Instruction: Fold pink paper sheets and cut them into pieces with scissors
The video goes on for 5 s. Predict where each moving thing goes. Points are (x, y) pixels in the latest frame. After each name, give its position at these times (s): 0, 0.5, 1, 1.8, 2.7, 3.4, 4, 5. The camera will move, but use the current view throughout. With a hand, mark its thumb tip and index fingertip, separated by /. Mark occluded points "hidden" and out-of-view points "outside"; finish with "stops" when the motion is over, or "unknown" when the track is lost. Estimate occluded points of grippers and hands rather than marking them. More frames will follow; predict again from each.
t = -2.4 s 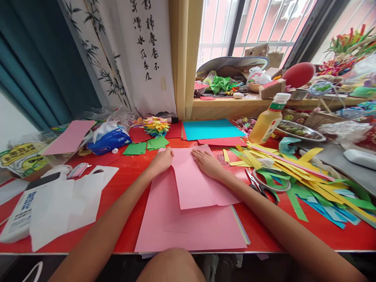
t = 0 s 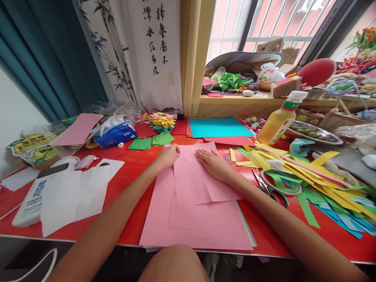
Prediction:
pink paper strip: (190, 175) (192, 176) (193, 177) (183, 171) (185, 172) (181, 167) (181, 166) (178, 161)
pink paper strip: (216, 174) (217, 173) (217, 174) (211, 172) hidden (207, 170) (208, 170) (204, 168)
left hand: (178, 155)/(180, 154) (178, 164)/(180, 163) (178, 164)/(180, 164) (179, 165)/(178, 165) (179, 168)/(179, 168) (178, 161)/(179, 159) (177, 170)/(177, 170) (175, 163)/(176, 163)
right hand: (200, 158)/(196, 152) (200, 159)/(196, 152) (200, 159)/(196, 152) (195, 166)/(196, 152) unknown

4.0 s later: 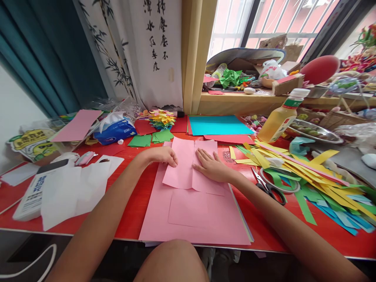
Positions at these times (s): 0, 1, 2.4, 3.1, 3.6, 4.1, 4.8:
pink paper strip: (181, 163) (178, 158) (178, 159) (176, 155) (173, 155) (166, 156) (219, 149)
pink paper strip: (207, 167) (204, 165) (202, 165) (200, 164) (200, 164) (198, 164) (194, 154)
left hand: (176, 167)/(177, 167) (175, 160)/(175, 160) (171, 167)/(170, 166) (166, 172)/(165, 169) (164, 173)/(161, 171) (155, 175)/(155, 175) (190, 182)/(190, 180)
right hand: (193, 165)/(196, 151) (192, 167)/(197, 151) (188, 168)/(196, 152) (185, 170)/(192, 154) (184, 171)/(189, 155) (184, 171)/(189, 155) (213, 136)/(201, 139)

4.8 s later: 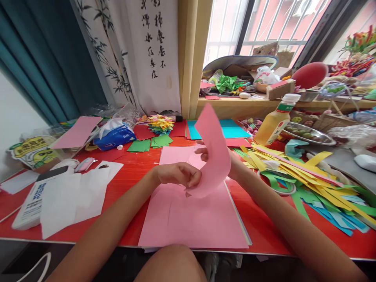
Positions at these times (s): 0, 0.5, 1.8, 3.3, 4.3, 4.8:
pink paper strip: (215, 154) (206, 162) (226, 174) (209, 186) (192, 142) (193, 147)
pink paper strip: (192, 159) (192, 159) (238, 198) (223, 219) hidden hidden
pink paper piece: (187, 210) (187, 210) (190, 193) (181, 196) hidden hidden
left hand: (188, 186)/(188, 184) (185, 156)/(188, 151) (185, 164)/(185, 158) (169, 158)/(167, 159) (173, 135)/(173, 130) (170, 148)/(172, 138)
right hand: (209, 141)/(198, 144) (218, 154)/(221, 158) (227, 157)/(235, 157) (202, 152)/(199, 163) (217, 141)/(215, 141) (217, 147)/(215, 144)

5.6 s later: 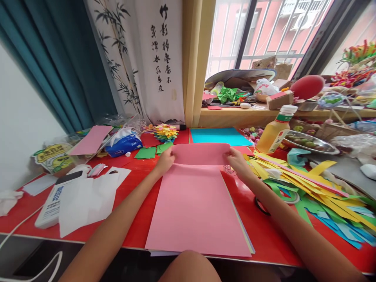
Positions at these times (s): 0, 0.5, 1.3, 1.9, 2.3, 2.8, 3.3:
pink paper strip: (201, 154) (168, 150) (126, 176) stops
left hand: (178, 155)/(181, 151) (145, 154)/(144, 157) (155, 224)/(166, 201) (163, 255)/(175, 218) (161, 226)/(171, 222) (164, 244)/(175, 214) (158, 228)/(169, 227)
right hand: (225, 156)/(219, 153) (216, 154)/(215, 153) (216, 160)/(214, 159) (217, 160)/(214, 157) (217, 159)/(213, 153) (211, 164)/(206, 162) (210, 165)/(206, 165)

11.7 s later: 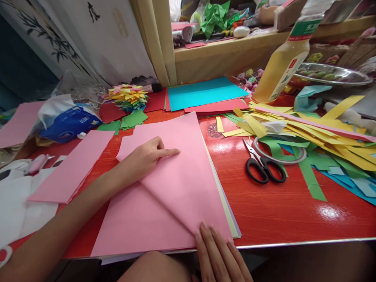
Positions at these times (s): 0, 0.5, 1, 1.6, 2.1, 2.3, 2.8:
left hand: (164, 152)/(179, 152) (168, 157)/(179, 153) (188, 182)/(197, 165) (195, 191)/(208, 167) (166, 155)/(173, 139) (155, 151)/(162, 136) (178, 214)/(193, 182)

